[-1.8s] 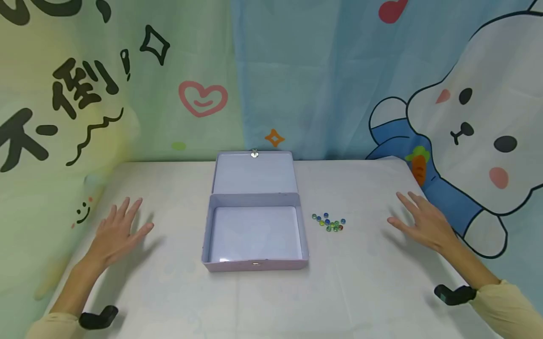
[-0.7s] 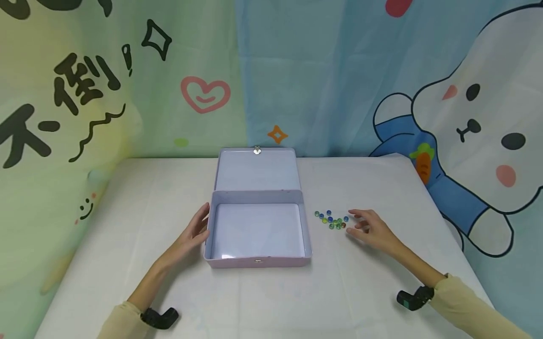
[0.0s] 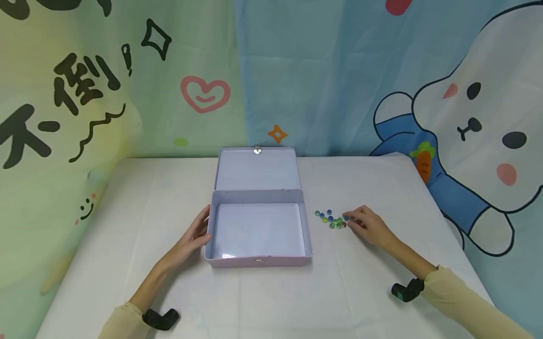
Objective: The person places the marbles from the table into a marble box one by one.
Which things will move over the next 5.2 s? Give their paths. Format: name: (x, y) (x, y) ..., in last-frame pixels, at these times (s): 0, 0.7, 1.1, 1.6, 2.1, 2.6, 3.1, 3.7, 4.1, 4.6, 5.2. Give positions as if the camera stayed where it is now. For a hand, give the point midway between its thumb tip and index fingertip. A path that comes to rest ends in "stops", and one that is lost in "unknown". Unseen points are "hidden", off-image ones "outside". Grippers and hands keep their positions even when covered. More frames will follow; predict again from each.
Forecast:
light blue glass marble: (346, 218) (347, 218) (348, 214) (321, 206) (282, 202) (254, 216) (254, 221) (253, 227) (259, 229) stops
right hand: (351, 218) (351, 219) (351, 213) (326, 205) (288, 202) (263, 218) (261, 229) (260, 228) (281, 203) (352, 215) (350, 224)

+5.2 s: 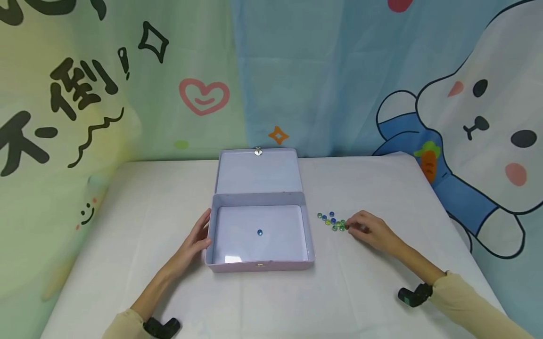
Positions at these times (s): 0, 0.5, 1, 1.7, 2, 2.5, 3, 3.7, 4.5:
red glass marble: (347, 226) (347, 227) (347, 227) (348, 222) (343, 214) (301, 199) (261, 193) (240, 218) (244, 225)
right hand: (352, 226) (351, 227) (352, 228) (354, 222) (348, 215) (309, 198) (270, 193) (249, 218) (252, 223)

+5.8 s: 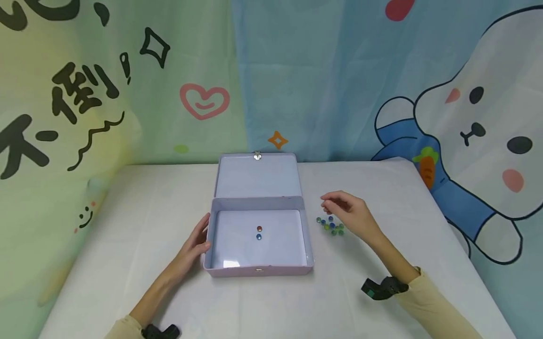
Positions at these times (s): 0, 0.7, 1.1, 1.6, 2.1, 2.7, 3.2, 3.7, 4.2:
green glass marble: (341, 226) (342, 226) (341, 227) (348, 222) (351, 223) (346, 212) (297, 208) (251, 212) (235, 226)
right hand: (328, 201) (347, 223) (346, 224) (352, 220) (356, 217) (351, 211) (303, 209) (258, 216) (242, 229)

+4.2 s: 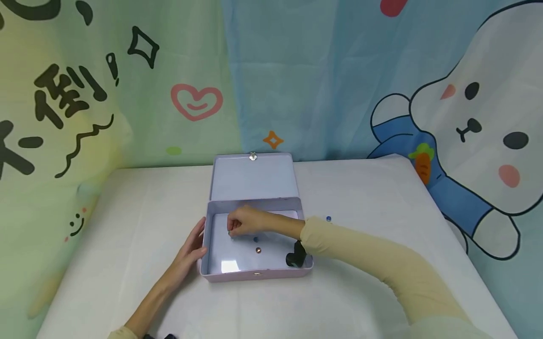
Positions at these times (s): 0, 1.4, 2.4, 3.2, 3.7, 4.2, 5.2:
green glass marble: (230, 234) (250, 254) stops
dark blue glass marble: (330, 225) (330, 225) (330, 225) (329, 225) (329, 225) (333, 222) (316, 208)
right hand: (239, 232) (240, 223) (335, 202) (334, 224) (333, 223) (338, 221) (321, 206)

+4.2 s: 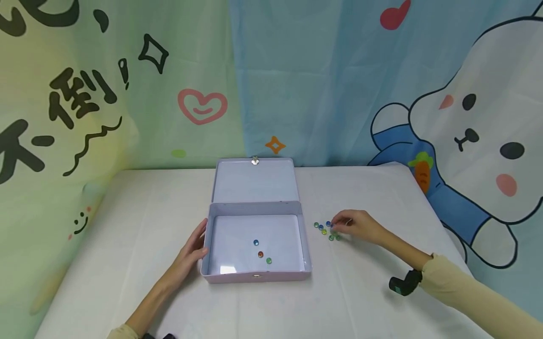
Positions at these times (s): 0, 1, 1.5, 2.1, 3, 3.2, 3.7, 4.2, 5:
dark blue glass marble: (333, 227) (315, 212) (293, 211) (254, 210) (227, 224) (227, 231) (227, 235) (229, 238) (229, 240)
right hand: (338, 225) (321, 209) (302, 209) (265, 208) (238, 222) (238, 228) (238, 231) (239, 235) (240, 236)

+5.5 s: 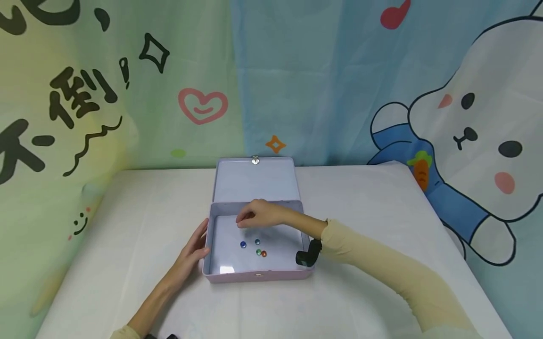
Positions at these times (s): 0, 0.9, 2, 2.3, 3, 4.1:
green glass marble: (339, 236) (339, 236) (339, 236) (339, 236) (344, 235) (318, 224)
right hand: (246, 223) (309, 201) (344, 235) (345, 235) (349, 231) (324, 222)

